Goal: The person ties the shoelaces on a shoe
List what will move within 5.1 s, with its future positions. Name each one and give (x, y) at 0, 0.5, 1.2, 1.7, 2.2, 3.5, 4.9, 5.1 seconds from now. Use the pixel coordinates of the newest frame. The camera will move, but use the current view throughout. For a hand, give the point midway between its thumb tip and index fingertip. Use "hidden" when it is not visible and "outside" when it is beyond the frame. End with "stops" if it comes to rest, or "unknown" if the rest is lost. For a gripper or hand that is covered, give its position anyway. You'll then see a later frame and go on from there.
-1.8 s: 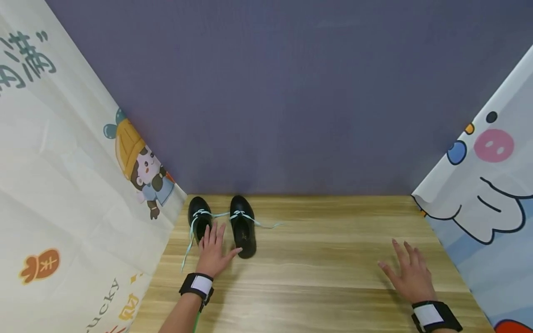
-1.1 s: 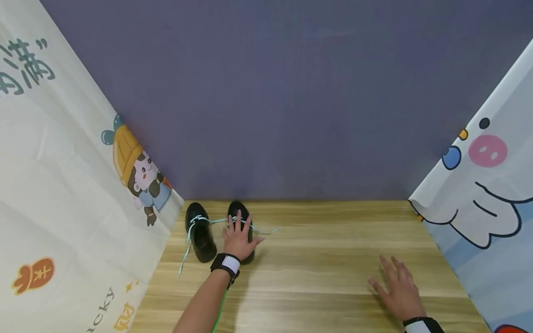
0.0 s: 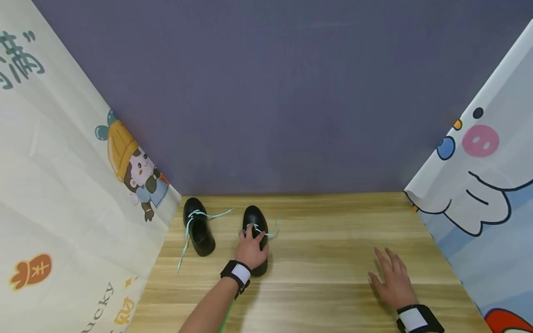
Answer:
black leather shoe with light blue laces: (256, 239) (269, 256) (293, 281) (298, 288) (297, 289) (290, 285) (300, 289) (300, 288)
left hand: (268, 240) (283, 257) (309, 288) (304, 277) (295, 276) (287, 278) (284, 287) (283, 288)
right hand: (379, 265) (372, 265) (364, 268) (343, 267) (307, 278) (319, 285) (326, 291) (328, 292)

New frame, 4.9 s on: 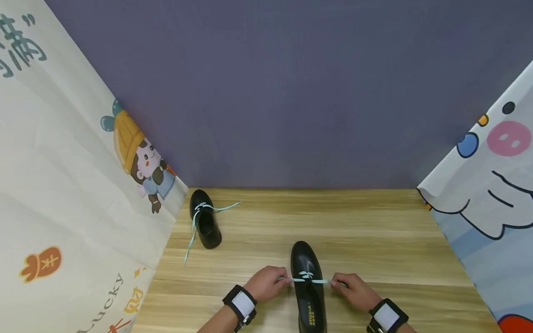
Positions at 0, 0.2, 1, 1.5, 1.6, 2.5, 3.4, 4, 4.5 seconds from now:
left hand: (292, 285) (291, 286) (294, 277) (290, 266) (290, 265) (304, 258) stops
right hand: (335, 290) (337, 291) (336, 282) (336, 273) (335, 270) (323, 254) (313, 260) (315, 253) (309, 262)

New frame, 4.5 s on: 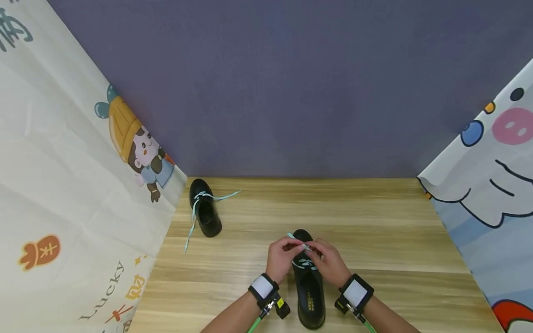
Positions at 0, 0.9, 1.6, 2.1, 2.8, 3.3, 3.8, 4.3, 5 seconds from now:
left hand: (306, 247) (306, 251) (309, 252) (309, 252) (297, 254) (270, 268) (272, 271) (289, 264) (297, 275)
right hand: (308, 251) (310, 259) (311, 255) (311, 265) (324, 264) (362, 265) (359, 266) (338, 252) (313, 269)

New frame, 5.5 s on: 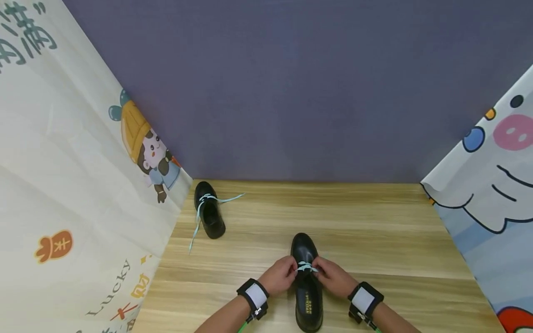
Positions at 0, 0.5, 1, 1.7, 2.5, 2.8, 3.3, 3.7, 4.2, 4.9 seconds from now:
left hand: (299, 274) (295, 276) (290, 277) (294, 267) (301, 255) (304, 255) (306, 257) (306, 260) (305, 256) (304, 255)
right hand: (315, 275) (324, 281) (329, 283) (325, 274) (315, 254) (312, 254) (309, 254) (313, 256) (311, 255) (306, 256)

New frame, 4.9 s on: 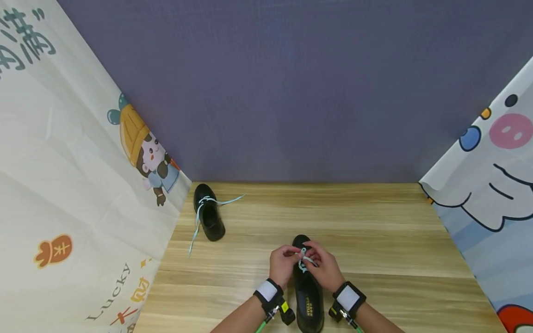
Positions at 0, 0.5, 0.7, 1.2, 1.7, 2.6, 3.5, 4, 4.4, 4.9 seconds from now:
left hand: (305, 254) (307, 257) (306, 257) (306, 256) (306, 257) (304, 260) (294, 265) (288, 268) (298, 254) (296, 258)
right hand: (307, 255) (308, 262) (307, 261) (307, 262) (306, 262) (307, 269) (317, 272) (320, 273) (317, 269) (311, 271)

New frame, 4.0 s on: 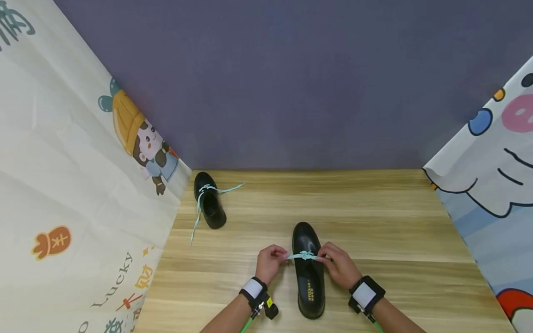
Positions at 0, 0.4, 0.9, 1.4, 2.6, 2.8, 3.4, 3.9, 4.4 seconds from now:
left hand: (289, 256) (298, 243) (297, 247) (302, 259) (301, 252) (301, 253) (298, 253) (292, 252) (291, 255)
right hand: (321, 262) (318, 258) (312, 260) (307, 257) (307, 265) (312, 262) (313, 260) (318, 259) (313, 258)

